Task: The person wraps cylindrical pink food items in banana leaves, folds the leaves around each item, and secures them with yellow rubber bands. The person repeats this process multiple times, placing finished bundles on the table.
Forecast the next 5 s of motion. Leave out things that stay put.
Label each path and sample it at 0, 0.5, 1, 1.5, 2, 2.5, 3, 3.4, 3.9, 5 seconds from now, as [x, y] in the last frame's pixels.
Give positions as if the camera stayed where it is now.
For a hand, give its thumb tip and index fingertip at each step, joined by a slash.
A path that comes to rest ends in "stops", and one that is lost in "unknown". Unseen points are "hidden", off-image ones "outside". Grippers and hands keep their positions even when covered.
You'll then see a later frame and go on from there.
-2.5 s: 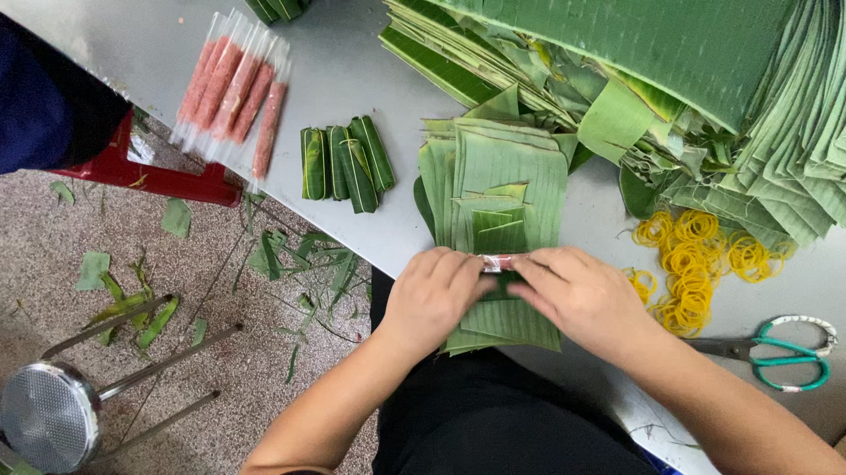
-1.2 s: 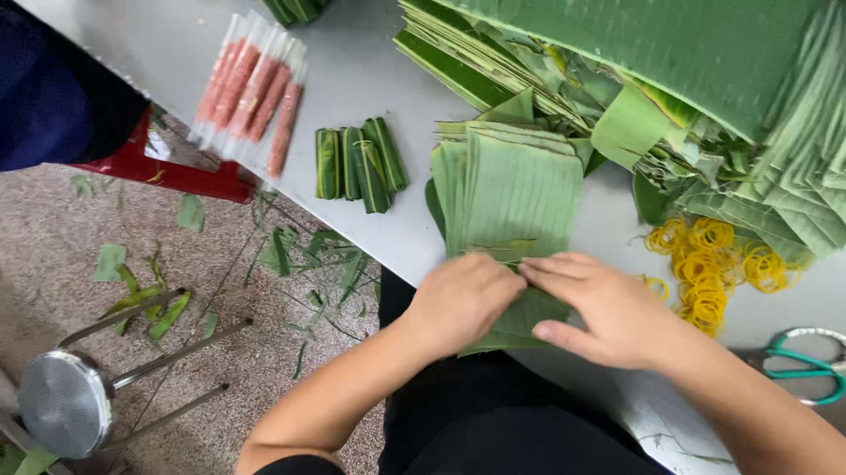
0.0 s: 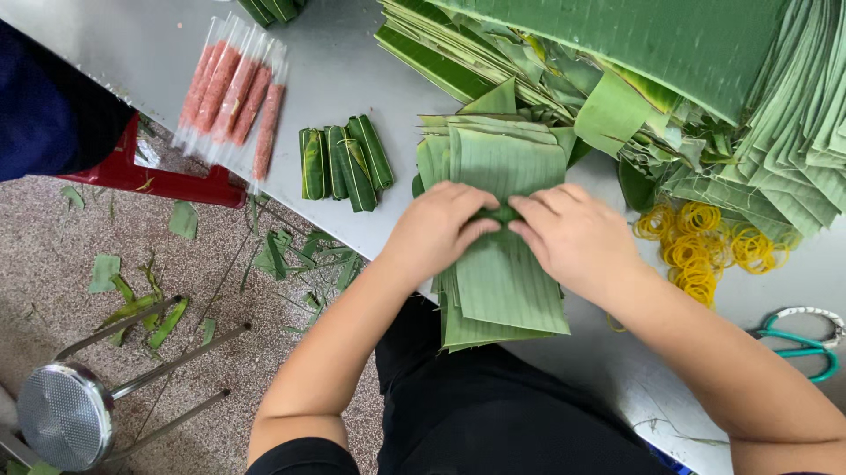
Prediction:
banana leaf wrapper with yellow edge: [506, 218] [503, 192] [504, 240] [516, 284] [522, 322] [521, 343] [538, 319] [550, 336] [521, 316] [520, 310]
pile of yellow rubber bands: [697, 248] [697, 248] [697, 248] [697, 248] [697, 248] [697, 248] [697, 248] [697, 248] [675, 260] [659, 254]
left hand: [495, 227]/[491, 204] [495, 207]/[491, 175] [506, 252]/[512, 211] [513, 306]/[507, 225] [520, 347]/[523, 269] [500, 338]/[548, 325] [512, 345]/[548, 280] [547, 375]/[538, 285] [528, 368]/[506, 261] [521, 355]/[509, 260]
right hand: [516, 230]/[515, 202] [526, 212]/[509, 180] [529, 246]/[519, 187] [512, 336]/[519, 250] [531, 368]/[513, 293] [505, 359]/[503, 320] [552, 303]/[529, 292] [578, 319]/[603, 253] [699, 256]/[702, 250] [712, 244]/[717, 239]

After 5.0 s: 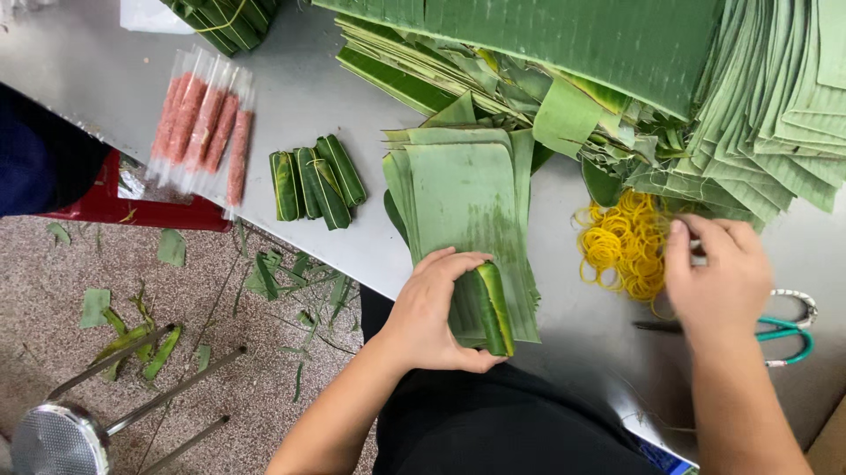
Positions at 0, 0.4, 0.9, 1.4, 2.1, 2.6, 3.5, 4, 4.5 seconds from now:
banana leaf wrapper with yellow edge: [493, 310] [494, 318] [498, 328] [517, 321] [508, 328] [477, 287] [492, 275] [423, 287] [281, 195]
large banana leaf: [568, 40] [568, 40] [568, 40] [568, 40] [568, 40] [568, 40] [568, 40] [568, 40] [545, 23]
yellow rubber band: hidden hidden hidden [562, 277] [520, 269] [459, 294] hidden hidden hidden
left hand: [498, 354]/[477, 261] [501, 367]/[479, 266] [502, 379]/[483, 270] [511, 388]/[515, 260] [495, 374]/[484, 269] [458, 328]/[493, 237] [512, 330]/[475, 223] [437, 336]/[422, 227] [307, 219]/[261, 183]
right hand: [677, 228]/[681, 223] [680, 223]/[682, 224] [655, 231]/[663, 231] [574, 281]/[577, 271] [532, 307]/[526, 301] [488, 339]/[491, 319] [516, 318]/[494, 268] [509, 252]/[501, 245] [476, 35]/[461, 5]

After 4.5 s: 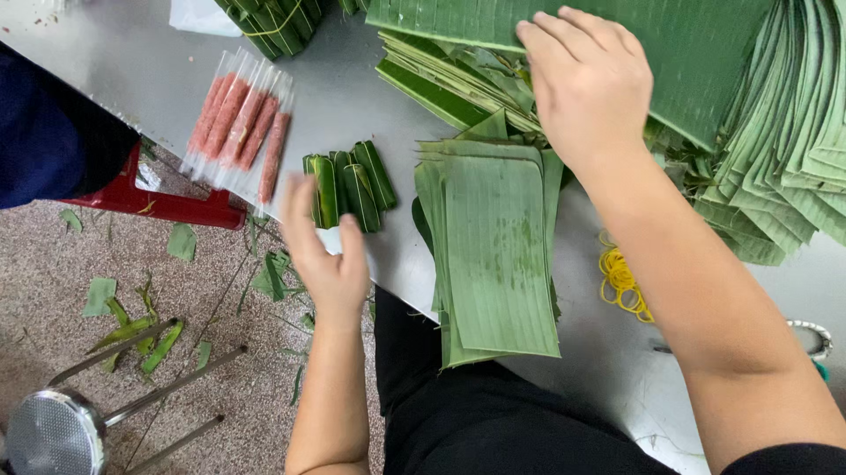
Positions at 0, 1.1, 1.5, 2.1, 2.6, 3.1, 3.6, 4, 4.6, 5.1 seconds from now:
large banana leaf: [621, 53] [579, 79] [601, 136] [570, 154] [590, 145] [496, 176] [518, 247] [500, 253] [494, 243] [494, 243]
banana leaf strips: hidden [92, 243] [418, 224] [381, 120] [343, 78] [315, 125] [381, 155] [434, 180] [310, 264] [500, 181]
left hand: [344, 219]/[306, 180] [143, 195]/[149, 180] [418, 218]/[455, 191] [443, 203]/[453, 192] [398, 181]/[417, 187] [431, 213]/[421, 189] [503, 249]/[468, 179] [428, 237]/[408, 183] [388, 266]/[424, 239] [499, 212]/[525, 211]
right hand: [532, 58]/[522, 28] [683, 141]/[660, 104] [765, 135]/[722, 98] [555, 246]/[538, 252] [573, 279]/[546, 277] [604, 242]/[593, 273] [687, 252]/[642, 240] [606, 265]/[572, 244] [473, 327]/[475, 358] [435, 367]/[435, 353]

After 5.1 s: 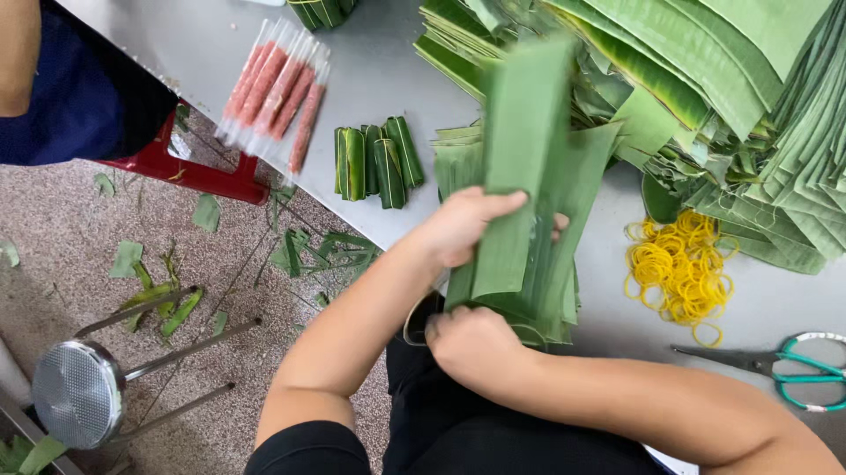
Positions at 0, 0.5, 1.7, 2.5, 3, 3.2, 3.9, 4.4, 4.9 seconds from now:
pink sausage in plastic sleeve: [305, 128] [305, 128] [305, 128] [305, 128] [308, 104] [303, 112] [510, 277] [510, 267] hidden
banana leaf strips: [522, 165] [520, 172] [513, 326] [555, 207] [521, 231] [516, 233] [504, 240] [508, 241] [513, 231]
left hand: [520, 194]/[546, 196] [523, 191]/[553, 187] [519, 280]/[538, 276] [511, 349]/[528, 300] [308, 121]/[301, 110] [309, 128]/[292, 107] [466, 271]/[480, 273] [480, 276]/[472, 270] [505, 256]/[510, 232]
right hand: [443, 349]/[444, 335] [413, 438]/[424, 423] [514, 407]/[497, 346] [590, 264]/[578, 241] [512, 286]/[487, 263] [500, 293]/[482, 264] [545, 287]/[548, 304] [532, 271]/[560, 284] [536, 263]/[528, 237]

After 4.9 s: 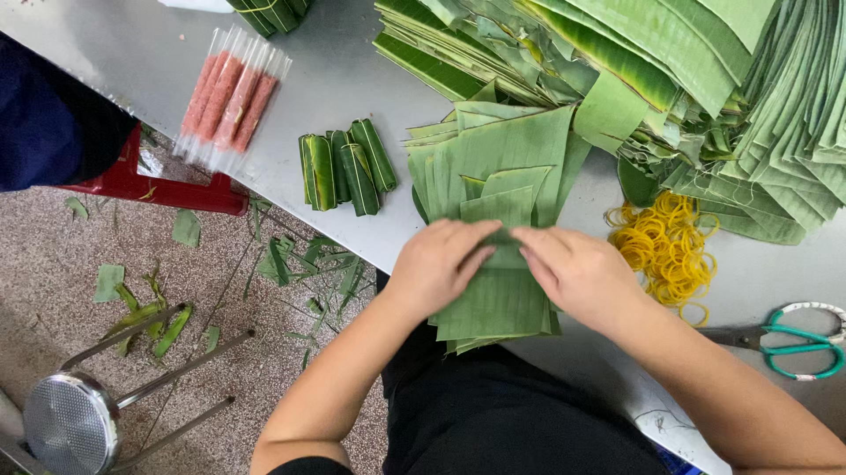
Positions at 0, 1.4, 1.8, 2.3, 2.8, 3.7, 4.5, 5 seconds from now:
large banana leaf: [505, 218] [501, 214] [498, 216] [493, 206] [490, 191] [493, 270] [495, 286] [531, 344]
banana leaf strips: [498, 227] [503, 244] [499, 244] hidden hidden hidden hidden hidden
left hand: [492, 254]/[495, 229] [487, 256]/[482, 240] [485, 261]/[480, 239] [483, 219]/[473, 200] [481, 205]/[476, 181] [507, 277]/[495, 235] [507, 347]/[497, 243] [489, 344]/[541, 316]
right hand: [524, 259]/[514, 233] [508, 290]/[505, 265] [511, 260]/[510, 233] [504, 219]/[508, 196] [508, 215]/[503, 188] [520, 326]/[513, 273] [504, 344]/[492, 289] [522, 349]/[512, 329]

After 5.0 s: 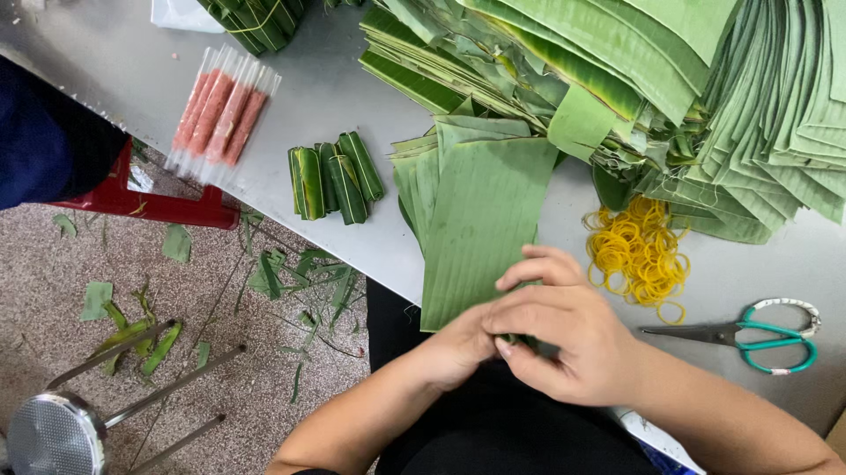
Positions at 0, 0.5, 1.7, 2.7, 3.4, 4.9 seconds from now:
large banana leaf: [518, 340] [527, 345] [513, 305] [486, 278] [496, 270] [324, 187]
yellow rubber band: hidden hidden [616, 260] [514, 269] [520, 287] hidden
left hand: [479, 343]/[530, 317] [518, 395]/[520, 286] [525, 369]/[499, 243] [476, 310]/[491, 223] [522, 317]/[469, 221] [380, 209]/[387, 168]
right hand: [510, 347]/[500, 327] [551, 324]/[526, 274] [577, 252]/[582, 240] [513, 352]/[518, 329] [526, 322]/[489, 289] [591, 17]/[580, 4]

